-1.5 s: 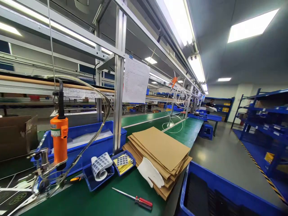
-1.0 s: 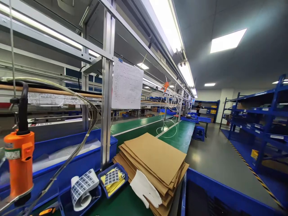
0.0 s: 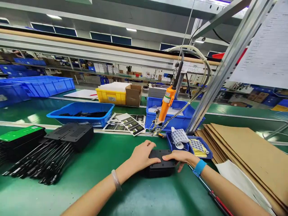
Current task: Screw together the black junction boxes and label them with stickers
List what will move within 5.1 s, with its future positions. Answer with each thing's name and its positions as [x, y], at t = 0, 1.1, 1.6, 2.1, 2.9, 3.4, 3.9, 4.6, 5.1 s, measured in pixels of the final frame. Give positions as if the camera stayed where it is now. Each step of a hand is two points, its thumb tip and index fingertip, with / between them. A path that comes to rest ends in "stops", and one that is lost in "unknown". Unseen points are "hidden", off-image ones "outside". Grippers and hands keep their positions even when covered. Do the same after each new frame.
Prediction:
orange electric screwdriver: [167, 103] [192, 94] [192, 104] [195, 106] [207, 109] [203, 108] [200, 107] [204, 116] [188, 81]
left hand: [160, 163]/[155, 154] [159, 175]/[159, 158] [154, 169]/[158, 157] [155, 165]/[157, 156] [157, 174]/[159, 157] stops
right hand: [161, 158]/[165, 164] [191, 96]/[175, 100] [190, 105]/[179, 108] [197, 106]/[182, 108] [208, 114]/[189, 114] unknown

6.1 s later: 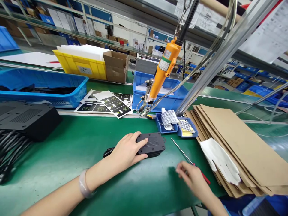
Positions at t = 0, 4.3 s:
orange electric screwdriver: [164, 69] [179, 52]
right hand: [176, 168]/[178, 173] [184, 56]/[155, 65]

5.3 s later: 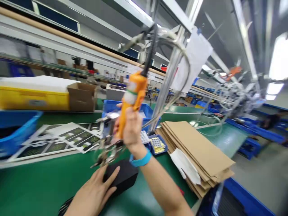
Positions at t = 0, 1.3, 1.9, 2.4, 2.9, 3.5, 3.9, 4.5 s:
orange electric screwdriver: [130, 102] [160, 102] [154, 116] [157, 123] [151, 118] [144, 113] [149, 115] [137, 114]
black junction box with cables: [121, 173] [105, 159] [90, 168] stops
left hand: [112, 183]/[118, 169] [99, 173]/[96, 155] [121, 194]/[122, 173] [120, 193]/[121, 174] [119, 194]/[121, 175] [116, 186]/[121, 172] unknown
right hand: [130, 104]/[120, 106] [162, 106]/[143, 106] [155, 123]/[143, 122] [159, 129]/[145, 128] unknown

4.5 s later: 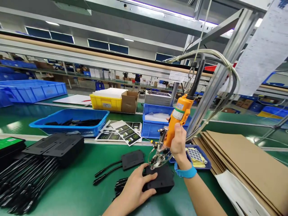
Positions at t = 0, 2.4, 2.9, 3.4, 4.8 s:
orange electric screwdriver: [177, 119] hidden hidden [177, 107] [190, 108]

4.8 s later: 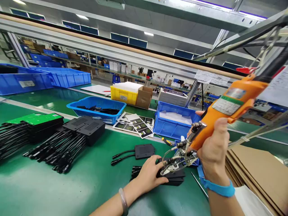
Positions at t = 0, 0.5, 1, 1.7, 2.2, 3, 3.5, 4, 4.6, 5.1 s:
orange electric screwdriver: [223, 111] [200, 130] [246, 123] [223, 134] [225, 139] [212, 124] [210, 130] [208, 117] [199, 128] [226, 123]
black junction box with cables: [171, 170] [171, 170] [159, 154] [143, 147] stops
left hand: [167, 184]/[168, 165] [167, 182]/[168, 165] [152, 162]/[153, 146] [164, 186]/[168, 169] stops
right hand: [227, 117]/[198, 112] [197, 136]/[184, 132] [248, 131]/[213, 121] [224, 140]/[205, 132] [226, 149]/[203, 140] [214, 128]/[197, 122] [210, 135]/[195, 128] [210, 121]/[193, 117] [197, 133]/[183, 130] [230, 131]/[202, 123]

